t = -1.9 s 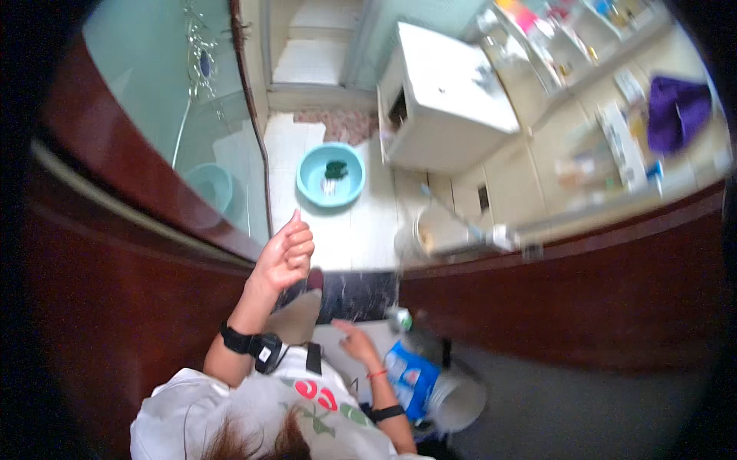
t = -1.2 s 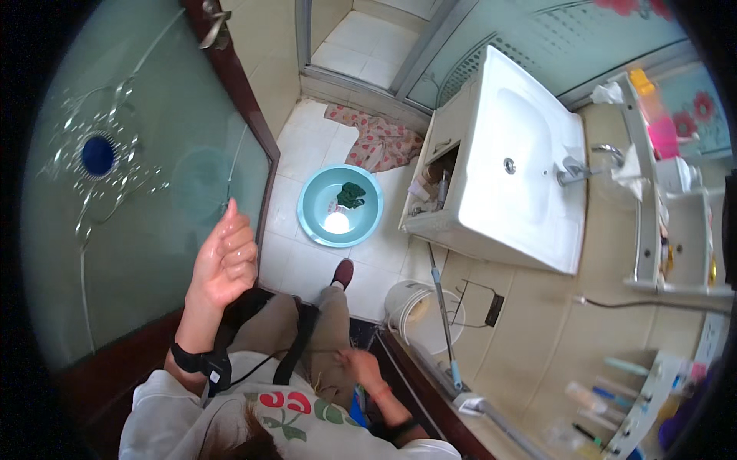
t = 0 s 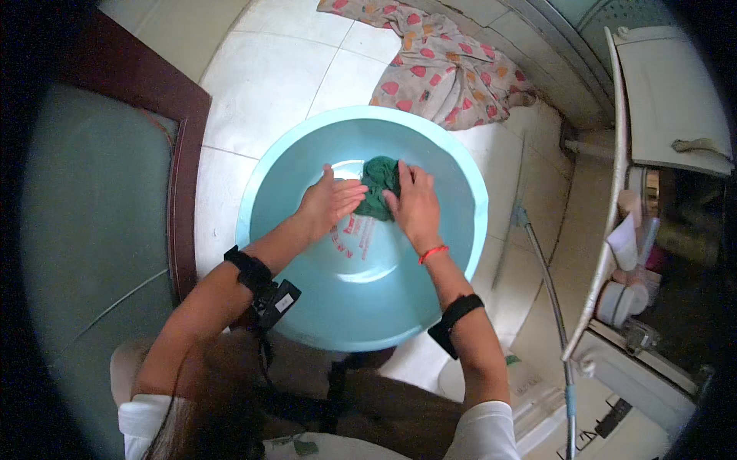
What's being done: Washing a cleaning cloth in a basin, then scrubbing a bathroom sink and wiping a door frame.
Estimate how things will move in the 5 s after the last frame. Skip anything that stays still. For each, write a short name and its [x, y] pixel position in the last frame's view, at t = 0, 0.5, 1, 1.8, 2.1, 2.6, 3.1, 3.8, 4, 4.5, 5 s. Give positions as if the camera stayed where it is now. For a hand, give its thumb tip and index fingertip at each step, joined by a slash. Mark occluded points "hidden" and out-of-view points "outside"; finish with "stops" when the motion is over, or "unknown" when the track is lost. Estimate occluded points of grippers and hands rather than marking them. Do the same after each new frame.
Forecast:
dark green cleaning cloth: [379, 187] [350, 215] [349, 197] [318, 197] [367, 214] [343, 202] [356, 194] [355, 202] [350, 206] [368, 222] [368, 222]
left hand: [331, 166]/[356, 185] [334, 192]/[331, 189] [322, 175]/[347, 182] [308, 156]/[331, 181] [351, 188]/[361, 198] [328, 180]/[343, 195] [353, 190]/[382, 199] [346, 191]/[372, 202] [351, 198]/[362, 212] [364, 222]/[350, 222] [307, 163]/[320, 178]
right hand: [383, 189]/[399, 160] [366, 203]/[392, 187] [330, 186]/[351, 190] [278, 209]/[302, 198] [370, 174]/[385, 180] [341, 196]/[362, 191] [363, 181]/[369, 176] [360, 197]/[357, 196] [398, 188]/[381, 208] [388, 186]/[389, 207] [318, 174]/[317, 183]

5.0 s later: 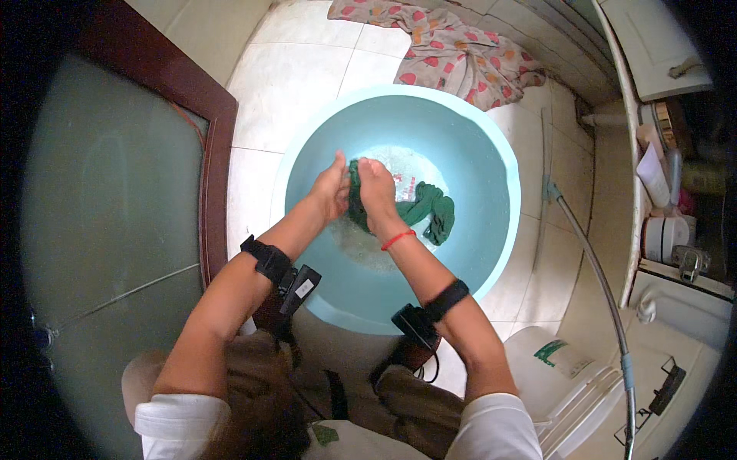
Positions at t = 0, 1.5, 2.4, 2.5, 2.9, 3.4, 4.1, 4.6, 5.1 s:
dark green cleaning cloth: [403, 207] [428, 218] [403, 222] [410, 204] [427, 220] [422, 219] [390, 197] [395, 201] [374, 186]
left hand: [337, 152]/[350, 169] [375, 157]/[393, 169] [384, 173]/[401, 180] [389, 153]/[406, 163] [423, 184]/[431, 170] [387, 134]/[392, 149] [343, 199]/[372, 170] [380, 159]/[378, 159] [358, 122]/[374, 139]
right hand: [349, 158]/[349, 169] [380, 166]/[391, 184] [399, 163]/[408, 175] [406, 161]/[406, 155] [374, 188]/[376, 168] [347, 196]/[356, 187] [373, 203]/[378, 185] [395, 166]/[386, 171] [353, 162]/[372, 161]

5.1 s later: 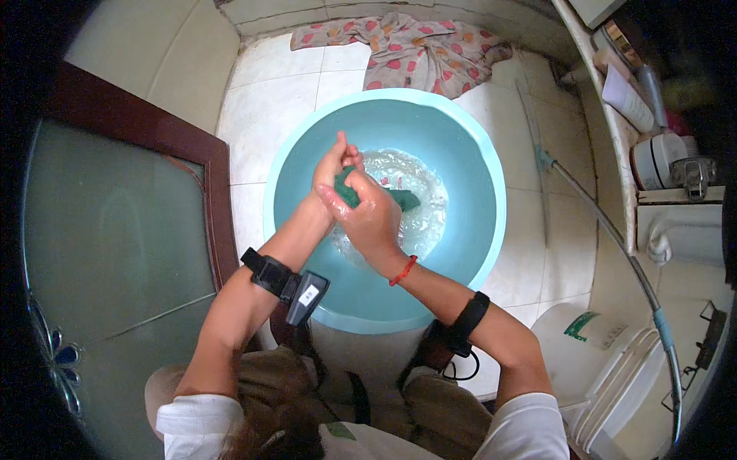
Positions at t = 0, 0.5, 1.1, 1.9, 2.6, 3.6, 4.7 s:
dark green cleaning cloth: [360, 191] [370, 197] [363, 226] [374, 203] [390, 192] [375, 186] [373, 190]
left hand: [336, 136]/[355, 148] [377, 138]/[372, 139] [372, 146]/[376, 167] [352, 211]/[373, 190] [369, 129]/[392, 144] [376, 128]/[378, 126] [344, 110]/[358, 133]
right hand: [329, 171]/[350, 168] [347, 207]/[344, 186] [349, 213]/[354, 203] [392, 205]/[395, 195] [381, 141]/[396, 152] [358, 185]/[356, 179] [386, 215]/[385, 199]

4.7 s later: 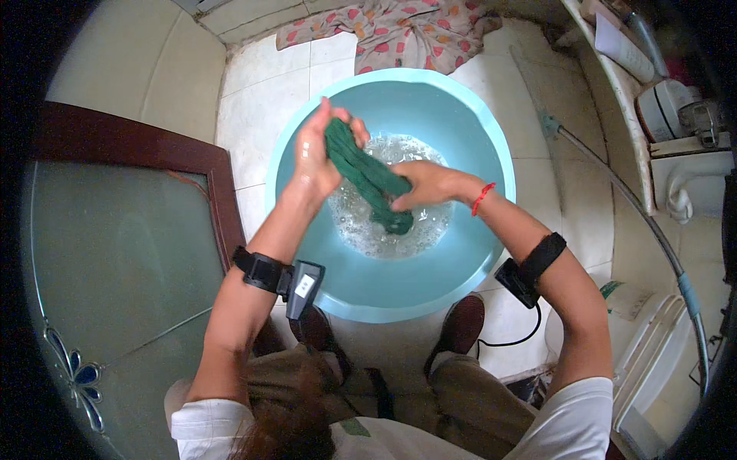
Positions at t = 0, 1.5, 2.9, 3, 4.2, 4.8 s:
dark green cleaning cloth: [367, 176] [353, 202] [390, 189] [386, 188] [397, 185] [397, 207]
left hand: [325, 100]/[343, 120] [342, 126]/[364, 133] [368, 141]/[377, 149] [367, 140]/[376, 146] [339, 225]/[356, 212] [354, 264]/[363, 248]
right hand: [385, 200]/[383, 184] [326, 163]/[345, 162] [405, 104]/[388, 122] [402, 100]/[385, 117] [464, 200]/[440, 192] [406, 243]/[403, 224]

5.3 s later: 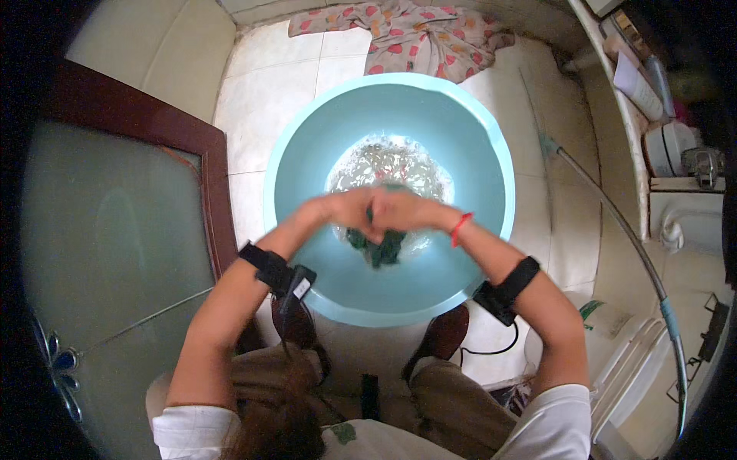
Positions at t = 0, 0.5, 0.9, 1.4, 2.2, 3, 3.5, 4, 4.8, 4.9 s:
dark green cleaning cloth: [382, 233] [402, 144] [386, 186] [400, 176] [369, 197] [388, 187] [407, 128] [405, 131] [428, 200] [423, 209]
left hand: [381, 223]/[394, 190] [385, 96]/[408, 115] [373, 138]/[390, 149] [415, 169]/[424, 153] [382, 121]/[376, 155] [343, 211]/[377, 167] [397, 170]/[394, 128] [397, 140]/[409, 111] [388, 158]/[436, 130] [390, 166]/[416, 144]
right hand: [373, 208]/[361, 201] [409, 95]/[420, 103] [359, 120]/[378, 116] [354, 176]/[360, 146] [346, 221]/[340, 190] [385, 206]/[385, 205] [455, 57]/[446, 75] [436, 164]/[445, 65] [391, 168]/[381, 168] [376, 196]/[370, 188]

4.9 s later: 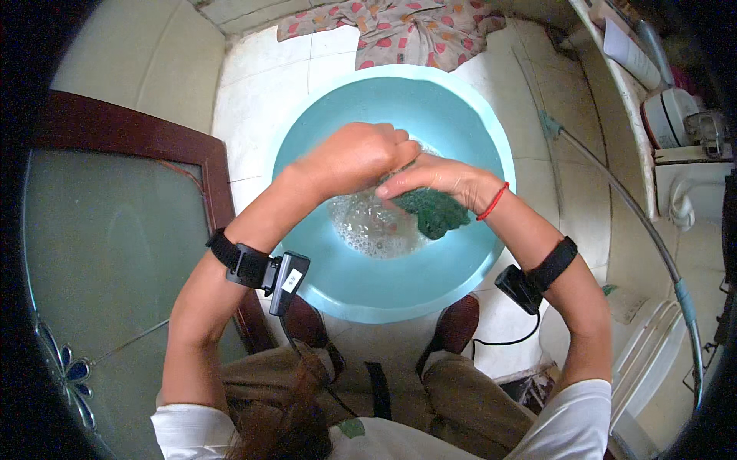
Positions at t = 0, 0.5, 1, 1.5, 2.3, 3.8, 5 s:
dark green cleaning cloth: [427, 204] [391, 177] [373, 133] [402, 144] [379, 176] [390, 194] [295, 148]
light blue plastic basin: [390, 193] [390, 193] [390, 193] [390, 193] [390, 193] [390, 193] [416, 220]
left hand: [392, 163]/[416, 139] [381, 183]/[380, 169] [371, 135]/[364, 143] [389, 145]/[388, 120] [367, 186]/[367, 167] [395, 212]/[398, 197] [296, 165]/[279, 143]
right hand: [380, 193]/[373, 186] [381, 164]/[369, 144] [371, 145]/[366, 99] [386, 159]/[382, 138] [381, 177]/[385, 170] [404, 105]/[403, 136] [491, 248]/[487, 246]

